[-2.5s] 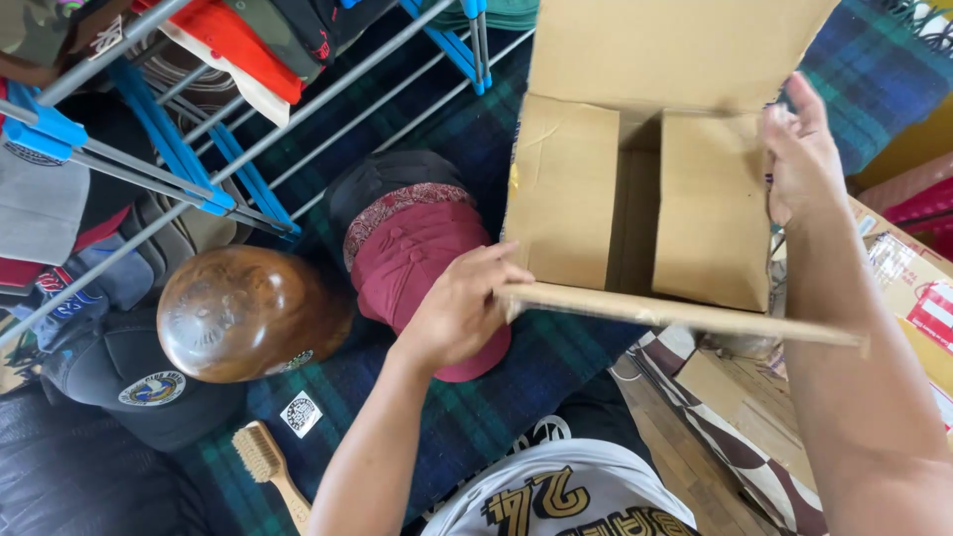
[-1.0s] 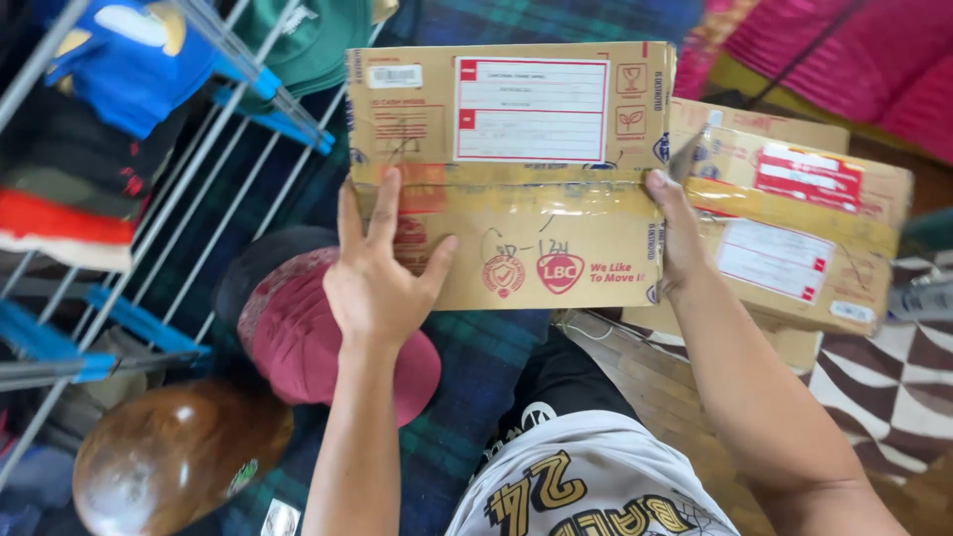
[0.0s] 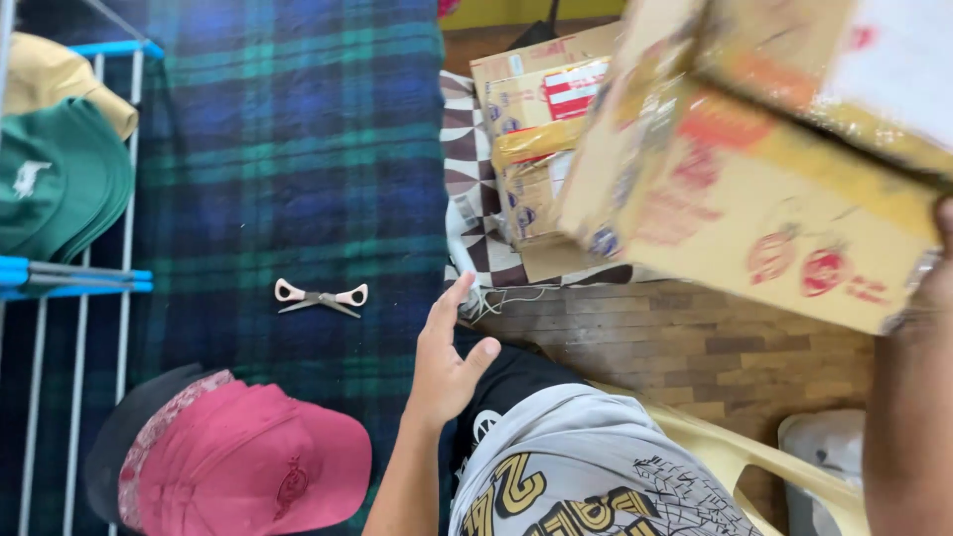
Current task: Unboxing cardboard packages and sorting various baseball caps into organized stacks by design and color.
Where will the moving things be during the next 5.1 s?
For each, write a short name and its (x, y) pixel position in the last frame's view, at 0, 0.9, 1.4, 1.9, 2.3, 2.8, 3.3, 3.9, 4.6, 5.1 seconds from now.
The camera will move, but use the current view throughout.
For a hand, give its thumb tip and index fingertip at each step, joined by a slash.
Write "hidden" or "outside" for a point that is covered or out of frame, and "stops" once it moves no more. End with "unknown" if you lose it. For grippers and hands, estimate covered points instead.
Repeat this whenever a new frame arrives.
LBC Kilobox cardboard box with white label: (774, 164) (545, 48) outside (264, 9) (257, 15) (267, 12) (273, 66) stops
cardboard box with red label and yellow tape: (543, 152) (543, 152) (543, 152) (543, 152) (543, 152) (543, 152) (543, 152) (543, 152) (591, 140) (350, 288)
left hand: (500, 340)/(469, 275) (455, 344)/(429, 296) (460, 345)/(431, 299) (462, 351)/(436, 305) (461, 350)/(433, 303) (463, 346)/(436, 298) (466, 343)/(434, 297) (481, 318)/(449, 287) (541, 243)/(515, 213) (409, 441)/(348, 415)
right hand: (932, 221)/(922, 203) (653, 14)/(603, 27) outside outside outside outside (416, 182)/(410, 158) (572, 286)/(565, 267) (702, 146)/(705, 149) (545, 194)/(552, 185)

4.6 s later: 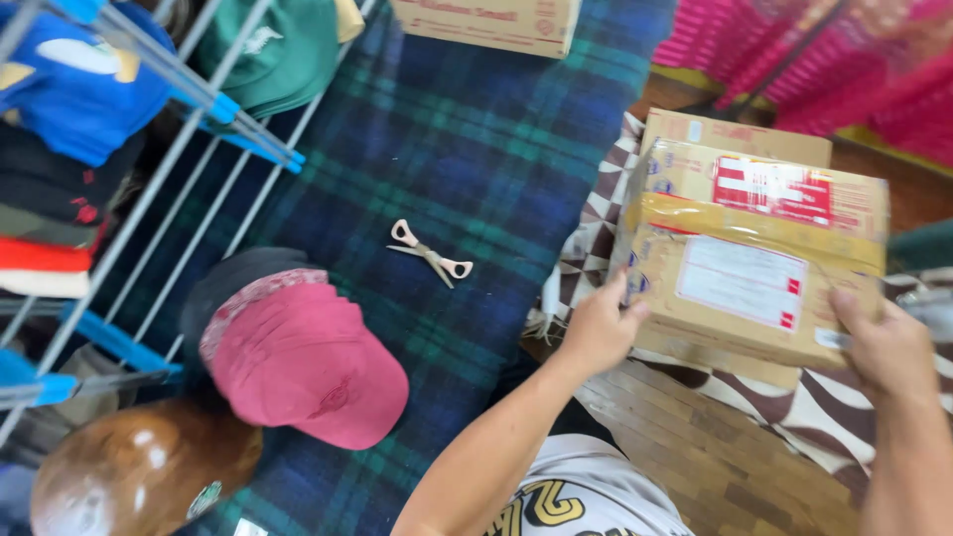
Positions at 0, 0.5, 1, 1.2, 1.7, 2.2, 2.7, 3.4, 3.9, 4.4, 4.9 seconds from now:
cardboard box with red label and yellow tape: (752, 250) (519, 264) (448, 288) (456, 288) (454, 291) (399, 321) (388, 372) (348, 430) (315, 513) outside outside
stack of maroon and black caps: (295, 350) (295, 350) (295, 350) (295, 350) (261, 397) (195, 384) stops
left hand: (637, 312)/(625, 270) (440, 431)/(399, 376) (324, 440)/(276, 418) (268, 379)/(133, 334) (235, 396)/(136, 326) (358, 426)/(296, 360) (311, 350)/(295, 270) (305, 526)/(260, 495) outside outside outside
right hand: (843, 301)/(843, 304) (668, 270)/(677, 264) (548, 275)/(566, 265) (556, 272)/(574, 270) (559, 275)/(574, 272) (548, 284)/(557, 245) (535, 473)/(549, 413) (468, 265)/(468, 228) (497, 390)/(522, 378) (489, 535)/(478, 405) outside/(435, 515)

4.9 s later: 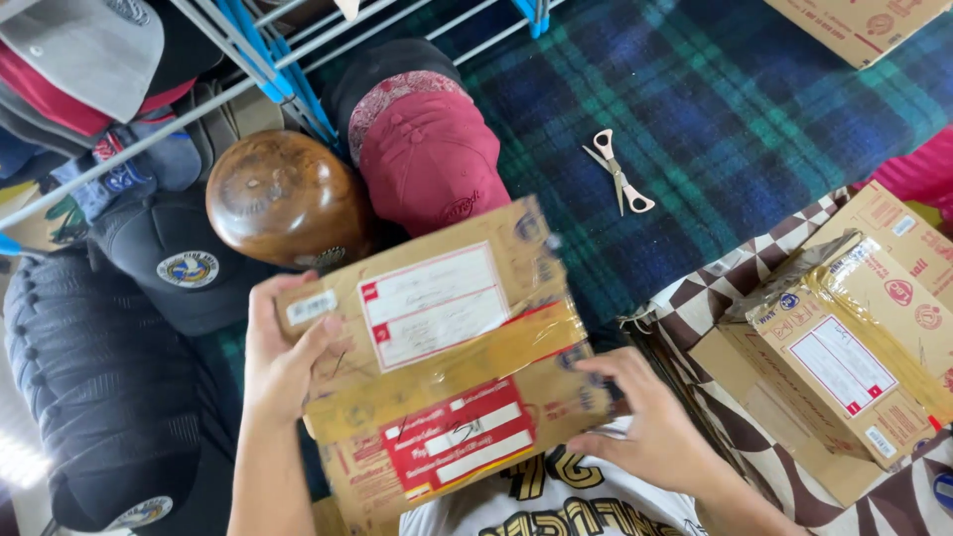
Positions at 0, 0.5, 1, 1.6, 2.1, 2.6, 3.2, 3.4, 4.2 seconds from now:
cardboard box with red label and yellow tape: (444, 362) (441, 381) (448, 376) (418, 381) (418, 381) (418, 381) (432, 348) (435, 345) (439, 343)
pale pink-handled scissors: (616, 171) (612, 168) (626, 181) (592, 219) (545, 232) (575, 283) (593, 290) (569, 296) (566, 325)
left hand: (336, 324)/(304, 286) (369, 328)/(334, 305) (509, 262)/(523, 253) (551, 249)/(541, 177) (538, 242)/(526, 246) (565, 278)/(565, 277) (517, 338)/(502, 273) (521, 359)/(502, 272) (548, 293)/(509, 297)
right hand: (569, 448)/(576, 365) (636, 221)/(624, 188) (630, 237)/(625, 200) (657, 209)/(648, 214) (640, 212)/(629, 216) (571, 335)/(568, 335) (576, 314)/(577, 334) (561, 319)/(577, 336) (570, 353)/(579, 355)

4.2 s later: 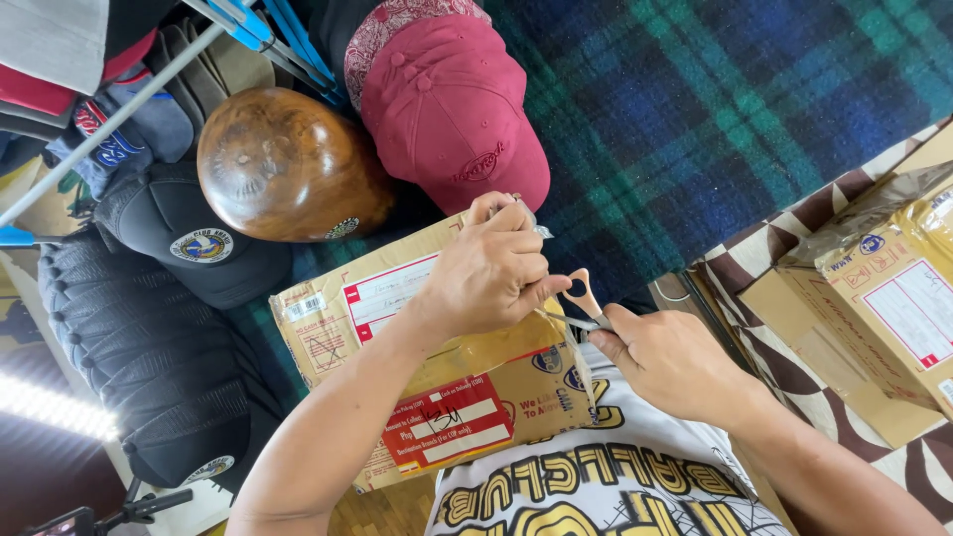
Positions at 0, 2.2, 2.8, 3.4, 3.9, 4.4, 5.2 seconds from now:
cardboard box with red label and yellow tape: (444, 360) (683, 130) outside outside outside outside (703, 5)
pale pink-handled scissors: (596, 317) outside (824, 180) (836, 154) (822, 152) (766, 164) outside
left hand: (574, 279)/(528, 282) outside (702, 166)/(787, 16) (706, 169)/(796, 52) (759, 131)/(800, 52) (743, 77)/(783, 50) outside
right hand: (601, 334)/(612, 331) outside (828, 182)/(800, 194) (838, 151)/(817, 157) (826, 146)/(801, 154) (758, 169)/(736, 180) (790, 5)/(782, 28)

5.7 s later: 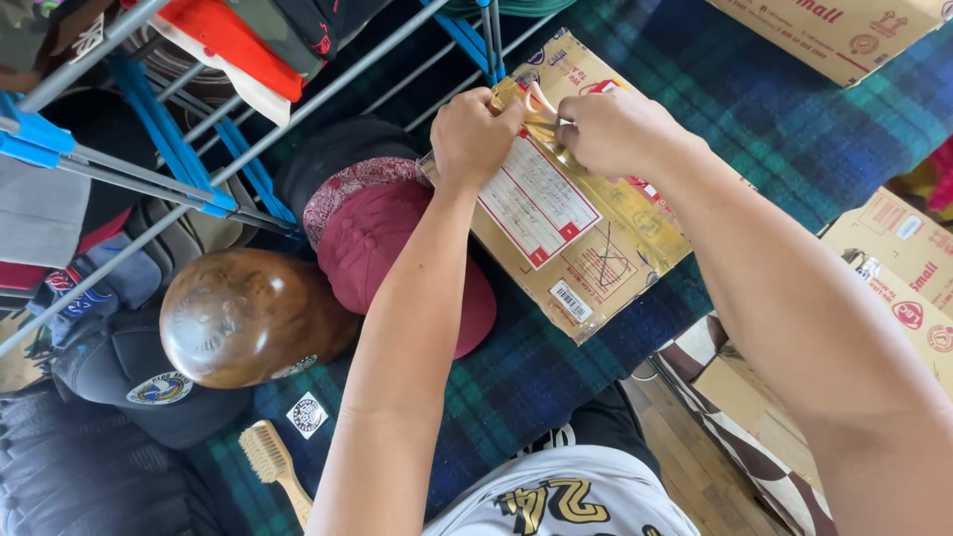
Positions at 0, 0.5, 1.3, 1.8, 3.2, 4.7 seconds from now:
cardboard box with red label and yellow tape: (578, 191) (576, 182) (590, 186) (629, 217) (548, 295) (621, 256)
pale pink-handled scissors: (551, 122) (557, 115) (632, 173) (687, 279) (752, 229) hidden
left hand: (513, 101)/(500, 130) (538, 121)/(516, 137) (601, 255)/(573, 187) (579, 252)/(562, 200) (474, 350)/(448, 260) (614, 211)/(575, 188)
right hand: (573, 132)/(573, 141) (572, 129)/(567, 133) (649, 186)/(648, 193) (717, 306)/(718, 301) (617, 233)/(645, 200) (685, 247)/(652, 240)

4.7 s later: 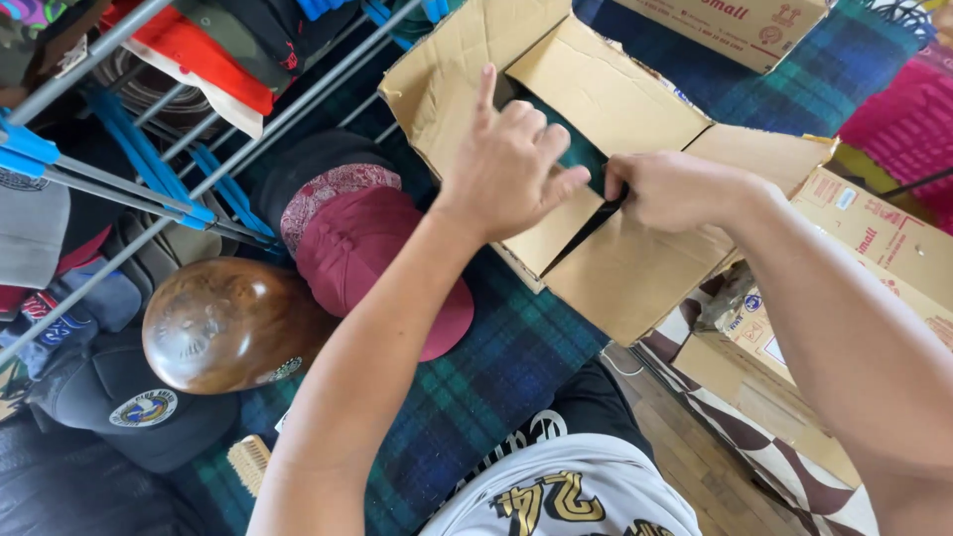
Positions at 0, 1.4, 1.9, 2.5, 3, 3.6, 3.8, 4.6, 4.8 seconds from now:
cardboard box with red label and yellow tape: (588, 171) (590, 180) (594, 177) (568, 174) stops
stack of dark green caps: (573, 146) (571, 161) (587, 153) (589, 102) (380, 249) (363, 347) (335, 381) (425, 320) (408, 323)
left hand: (582, 168)/(545, 154) (579, 265)/(526, 239) (587, 259)/(537, 223) (391, 168)/(454, 138) (380, 372)/(391, 287) (366, 425)/(363, 377) (384, 429)/(380, 384) (394, 394)/(353, 365) (389, 399)/(315, 389)
right hand: (649, 204)/(620, 203) (615, 83)/(639, 73) (585, 125)/(600, 103) (650, 89)/outside (384, 200)/(392, 33) (367, 501)/(388, 356) outside/(354, 411) (440, 312)/(446, 245) (386, 291)/(426, 229)

